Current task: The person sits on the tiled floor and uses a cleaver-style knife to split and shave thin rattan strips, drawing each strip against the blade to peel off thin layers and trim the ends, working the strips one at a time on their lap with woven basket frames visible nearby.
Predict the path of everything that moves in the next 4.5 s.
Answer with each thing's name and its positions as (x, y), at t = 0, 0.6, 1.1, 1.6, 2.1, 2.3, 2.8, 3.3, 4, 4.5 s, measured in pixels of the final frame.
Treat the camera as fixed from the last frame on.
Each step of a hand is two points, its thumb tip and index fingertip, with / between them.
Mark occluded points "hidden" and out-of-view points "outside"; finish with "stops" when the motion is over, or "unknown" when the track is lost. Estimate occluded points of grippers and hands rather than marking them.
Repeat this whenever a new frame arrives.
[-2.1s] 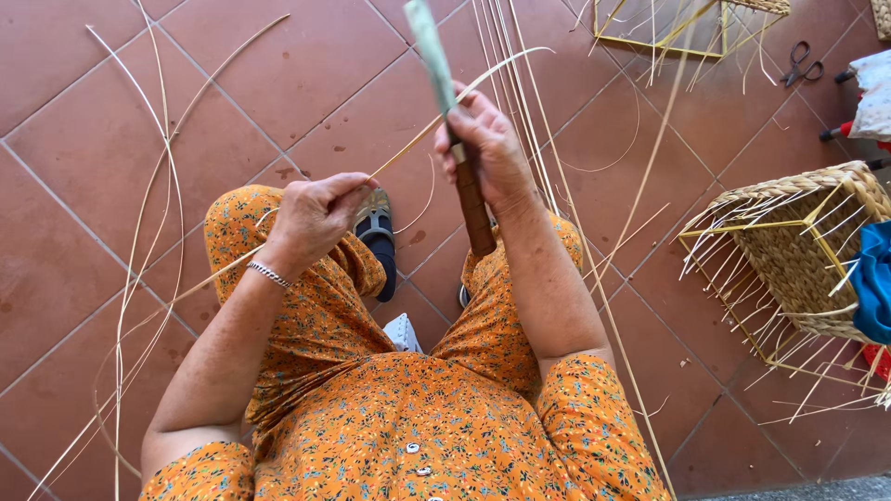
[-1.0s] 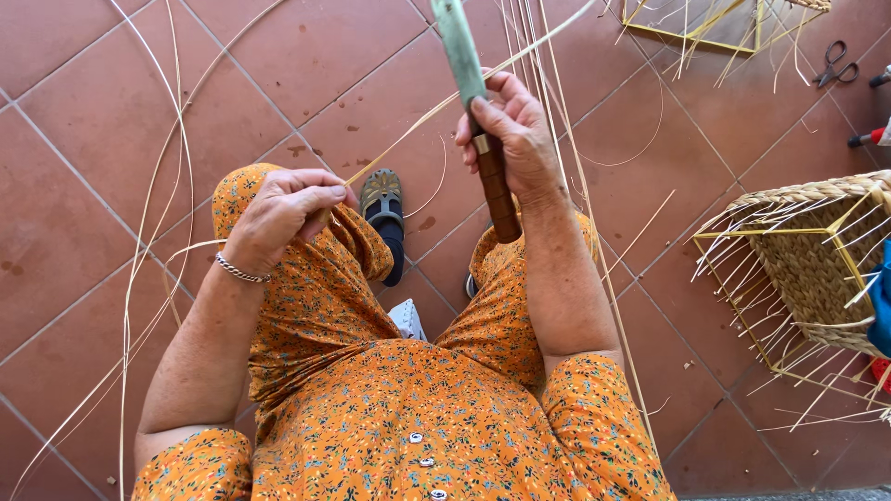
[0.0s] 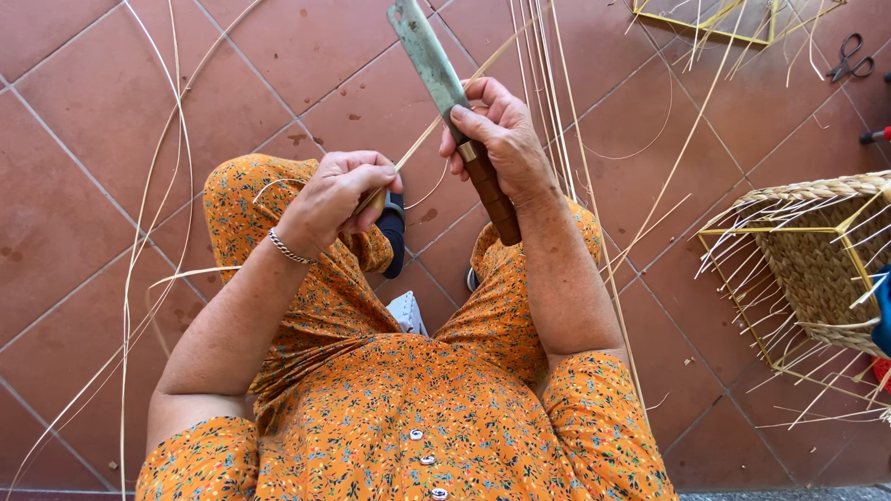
cleaver knife with wooden handle: (457, 122) (430, 149) (425, 149) (454, 130) (474, 121) (481, 114) (504, 107) (452, 126) (434, 131) (474, 121)
long thin rattan strip: (393, 173) (392, 159) (383, 174) (356, 200) (322, 228) (303, 233) (254, 246) (360, 171) (386, 159) (328, 199)
left hand: (386, 171)/(391, 191) (395, 165)/(399, 168) (376, 180)/(388, 185) (347, 206)/(359, 209) (308, 234)/(323, 235) (289, 241)/(303, 241) (235, 257)/(248, 257) (356, 207)/(356, 165) (377, 162)/(382, 168) (316, 205)/(321, 209)
right hand: (456, 108)/(451, 95) (429, 138)/(425, 127) (427, 139)/(426, 130) (454, 119)/(456, 114) (475, 109)/(478, 104) (486, 102)/(489, 97) (509, 86)/(514, 82) (455, 115)/(461, 109) (439, 125)/(441, 116) (478, 111)/(485, 102)

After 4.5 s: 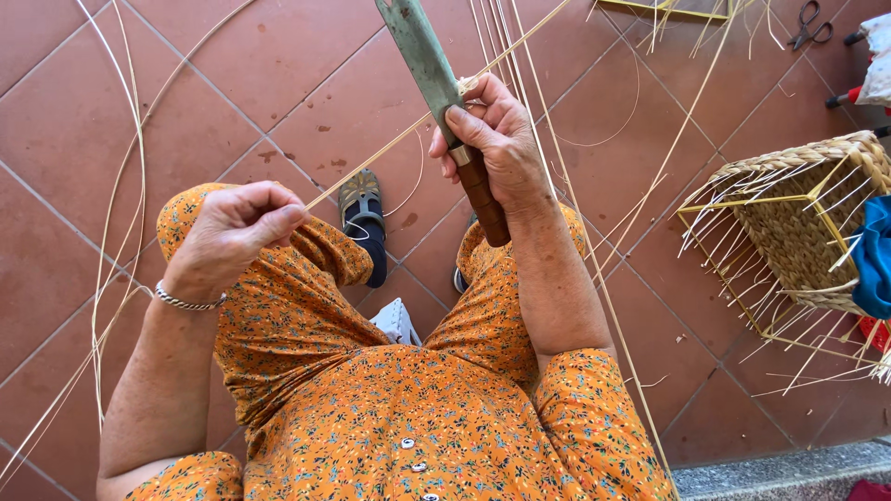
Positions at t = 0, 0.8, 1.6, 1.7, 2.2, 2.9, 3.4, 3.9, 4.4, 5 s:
cleaver knife with wooden handle: (448, 120) (470, 115) (422, 139) (418, 140) (427, 135) (423, 139) (500, 114) (447, 125) (377, 177) (406, 138)
long thin rattan strip: (306, 207) (254, 246) (379, 167) (374, 170) (347, 200) (340, 211) (303, 196) (314, 189) (343, 174) (339, 182)
left hand: (297, 214)/(302, 218) (237, 252)/(243, 252) (377, 178)/(379, 176) (371, 183)/(372, 181) (340, 211)/(346, 205) (333, 222)/(336, 219) (297, 205)/(304, 205) (305, 202)/(317, 201) (345, 181)/(349, 172) (330, 198)/(337, 192)
right hand: (451, 109)/(458, 100) (476, 104)/(482, 97) (423, 136)/(427, 125) (426, 135)/(428, 123) (434, 130)/(438, 118) (429, 130)/(431, 124) (497, 84)/(485, 54) (444, 105)/(436, 79) (388, 176)/(366, 147) (413, 134)/(410, 119)

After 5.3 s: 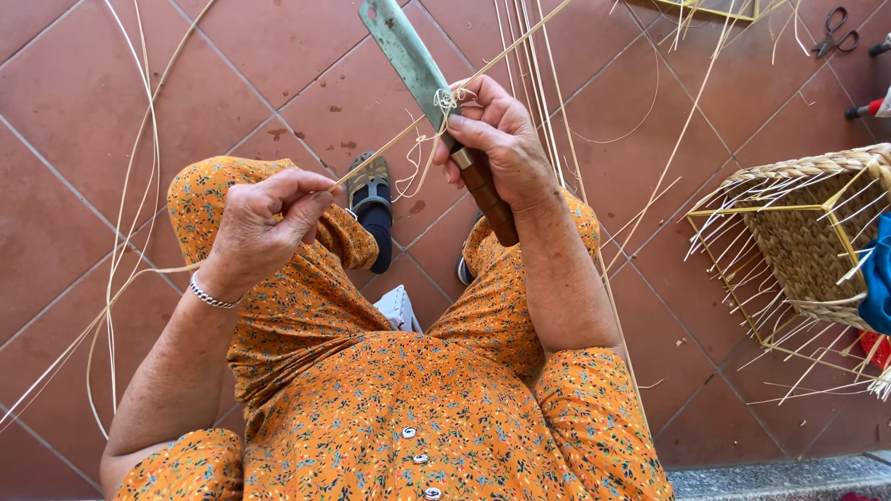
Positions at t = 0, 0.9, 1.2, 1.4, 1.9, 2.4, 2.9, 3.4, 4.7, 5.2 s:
cleaver knife with wooden handle: (444, 122) (509, 92) (456, 116) (405, 145) (492, 118) (423, 142) (452, 129) (477, 120) (550, 89) (549, 56)
long thin rattan strip: (336, 185) (290, 212) (307, 174) (362, 140) (339, 179) (358, 171) (346, 194) (298, 225) hidden hidden
left hand: (328, 198)/(336, 193) (276, 227)/(285, 220) (300, 185)/(306, 184) (357, 153)/(360, 152) (338, 187)/(345, 185) (352, 181)/(363, 179) (335, 205)/(346, 204) (285, 236)/(295, 231) unknown
right hand: (453, 119)/(450, 100) (515, 72)/(510, 62) (464, 114)/(445, 69) (415, 143)/(394, 114) (492, 93)/(481, 63) (427, 138)/(424, 123) (459, 119)/(458, 100) (483, 108)/(487, 88) (550, 69)/(554, 30) (551, 51)/(554, 10)

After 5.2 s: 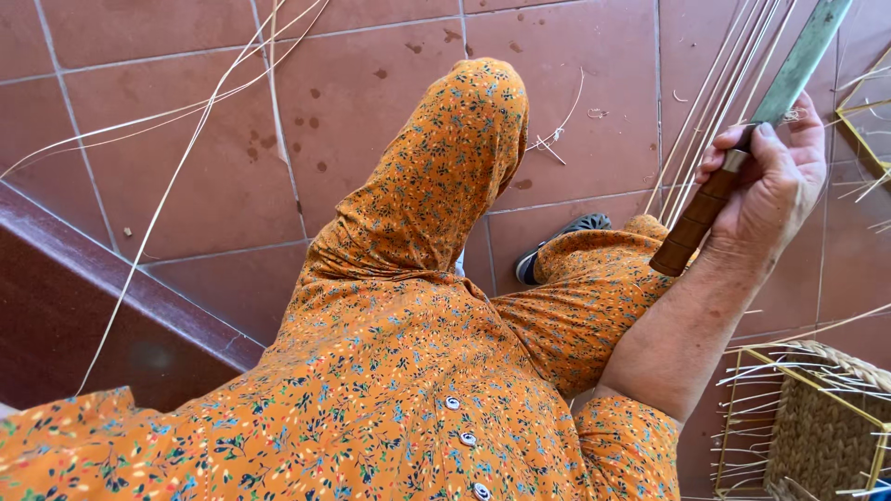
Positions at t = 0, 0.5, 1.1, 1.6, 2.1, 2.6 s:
cleaver knife with wooden handle: (749, 136) (732, 130) (729, 121) (733, 145) (728, 165) (725, 174)
long thin rattan strip: hidden hidden (198, 146) (263, 159) stops
right hand: (757, 135)/(787, 96) (743, 117)/(768, 80) (763, 90)/(740, 80) (754, 121)/(753, 102) (742, 147)/(750, 124) (740, 152)/(750, 131)

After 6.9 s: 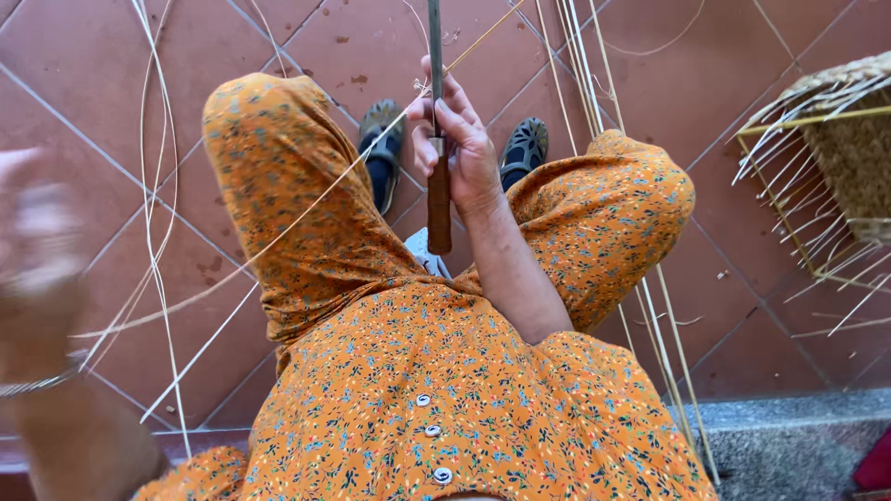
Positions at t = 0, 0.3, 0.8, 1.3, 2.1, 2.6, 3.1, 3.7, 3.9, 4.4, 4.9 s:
cleaver knife with wooden handle: (437, 118) (425, 135) (397, 166) (442, 152) (447, 156) (478, 148) (518, 137) (455, 147) (404, 179) (419, 166) (453, 157)
long thin rattan strip: (334, 185) (390, 131) (374, 158) (325, 202) (347, 190) (295, 212) (244, 214) (314, 146) (370, 171) (365, 193) (308, 222)
right hand: (439, 92)/(423, 45) (431, 120)/(412, 65) (402, 164)/(397, 139) (449, 154)/(448, 134) (452, 157)/(452, 145) (484, 149)/(486, 130) (525, 131)/(530, 115) (463, 150)/(451, 99) (413, 179)/(397, 141) (428, 169)/(424, 149) (462, 154)/(464, 136)

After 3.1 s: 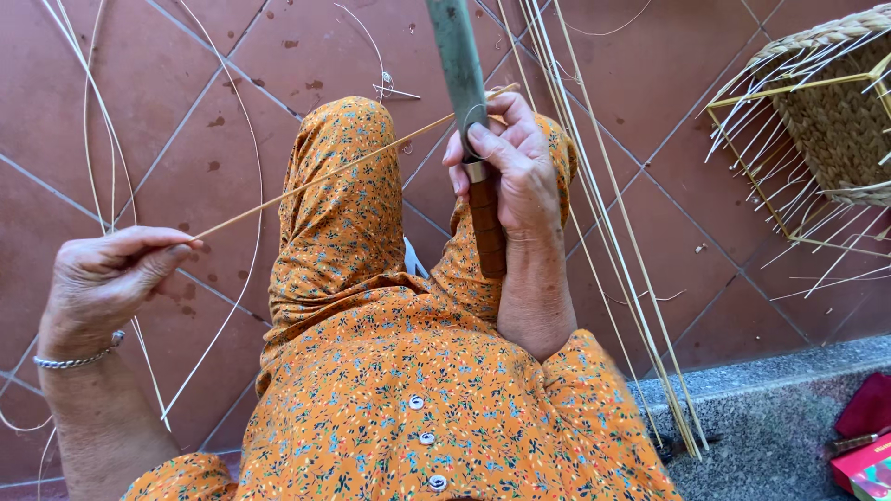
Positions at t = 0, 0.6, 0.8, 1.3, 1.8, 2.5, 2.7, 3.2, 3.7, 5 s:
cleaver knife with wooden handle: (471, 132) (408, 148) (360, 185) (374, 170) (407, 158) (445, 136) (454, 130) (395, 152) (484, 81) (397, 140)
long thin rattan strip: (196, 238) (266, 157) (325, 179) (322, 202) (266, 238) (205, 262) (182, 267) (241, 161) (258, 219) (282, 232)
left hand: (178, 254)/(185, 242) (258, 174)/(268, 162) (319, 183)/(330, 178) (315, 209)/(326, 208) (256, 246)/(270, 242) (194, 267)/(207, 259) (173, 271)/(187, 262) (234, 176)/(247, 173) (256, 223)/(278, 224) (276, 241)/(295, 239)
right hand: (477, 125)/(481, 108) (414, 151)/(398, 98) (368, 185)/(349, 146) (383, 173)/(377, 152) (416, 155)/(416, 135) (453, 129)/(458, 106) (461, 123)/(467, 100) (405, 148)/(385, 100) (481, 47)/(467, 2) (400, 135)/(397, 117)

